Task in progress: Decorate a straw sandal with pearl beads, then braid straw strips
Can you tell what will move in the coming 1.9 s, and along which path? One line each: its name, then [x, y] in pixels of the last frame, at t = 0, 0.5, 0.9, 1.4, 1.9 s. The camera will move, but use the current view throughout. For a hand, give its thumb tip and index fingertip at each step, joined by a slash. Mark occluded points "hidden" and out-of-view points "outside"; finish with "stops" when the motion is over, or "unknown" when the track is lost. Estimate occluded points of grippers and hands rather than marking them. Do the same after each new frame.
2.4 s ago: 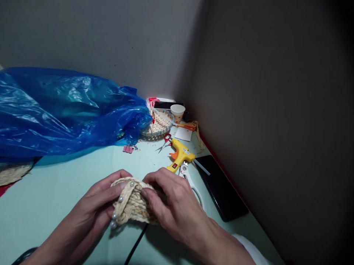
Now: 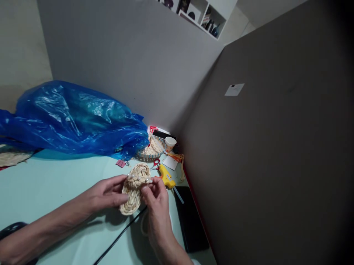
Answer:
straw sandal with pearl beads: [134, 189] [132, 186] [143, 178] [132, 185] [128, 187]
left hand: [133, 192]/[139, 180] [129, 185]/[131, 188] [104, 162]/[99, 173] [130, 189]/[129, 185] [128, 185]/[131, 179]
right hand: [143, 184]/[146, 183] [134, 189]/[128, 188] [147, 177]/[141, 177] [134, 188]/[129, 190] [129, 193]/[130, 197]

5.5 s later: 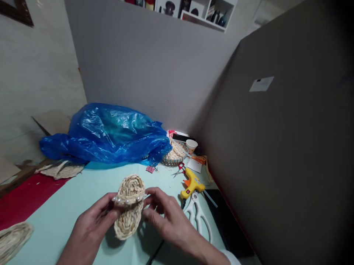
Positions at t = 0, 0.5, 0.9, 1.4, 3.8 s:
straw sandal with pearl beads: [129, 206] [151, 205] [156, 202] [156, 204] [152, 211]
right hand: [142, 207]/[141, 195] [164, 185]/[164, 187] [169, 182]/[164, 194] [165, 185]/[161, 187] [155, 196]/[160, 207]

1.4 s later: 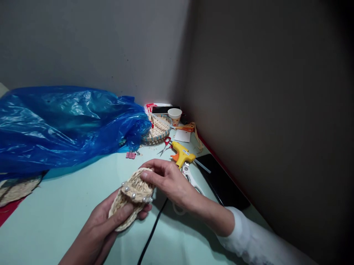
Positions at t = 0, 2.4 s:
straw sandal with pearl beads: [133, 198] [128, 209]
right hand: [139, 174]/[137, 177] [131, 190]/[139, 200]

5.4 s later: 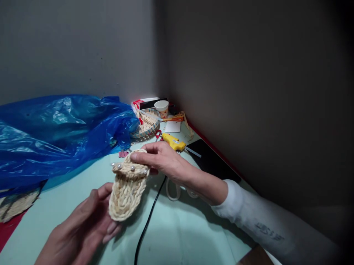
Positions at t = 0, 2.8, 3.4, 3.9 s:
straw sandal with pearl beads: [129, 186] [117, 193] [106, 184] [114, 186]
left hand: [111, 191]/[118, 188] [129, 198]/[122, 177] [110, 181]/[113, 172] [113, 185]/[114, 165]
right hand: [124, 157]/[144, 166] [132, 162]/[136, 171] [119, 186]/[119, 174] [118, 179]/[120, 176]

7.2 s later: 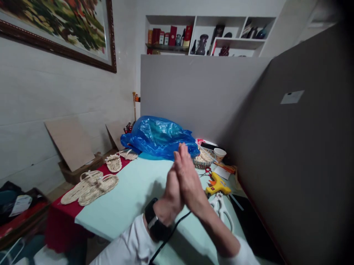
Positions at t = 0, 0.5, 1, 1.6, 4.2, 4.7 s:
left hand: [183, 155]/[193, 149] [191, 226]/[195, 226] [181, 198]/[186, 198] [201, 187]/[202, 181] [189, 172]/[194, 177] [168, 151]/[170, 145]
right hand: [179, 158]/[182, 142] [226, 188]/[230, 188] [218, 226]/[210, 230] [181, 208]/[176, 189] [196, 166]/[194, 162] [186, 168]/[182, 166]

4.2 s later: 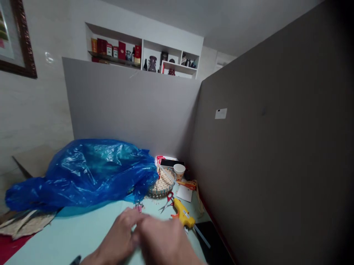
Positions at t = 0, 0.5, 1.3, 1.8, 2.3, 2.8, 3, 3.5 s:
blue plastic bag: [94, 174] [94, 174] [94, 169] [98, 169] [100, 167] [98, 165] stops
bundle of straw strips: hidden hidden hidden [121, 182] [121, 182] [125, 175] [122, 181] [122, 181]
left hand: [143, 217]/[150, 221] [117, 186]/[120, 174] [112, 167]/[110, 169] [107, 167]/[107, 164] [105, 160]/[105, 160] [109, 160]/[108, 161] [108, 161]/[108, 161] [115, 169]/[117, 157]
right hand: [138, 229]/[136, 218] [141, 207]/[136, 205] [130, 202]/[126, 203] [128, 168]/[127, 162] [128, 182]/[130, 179] [127, 188]/[125, 190] [128, 186]/[128, 186] [127, 186]/[126, 187]

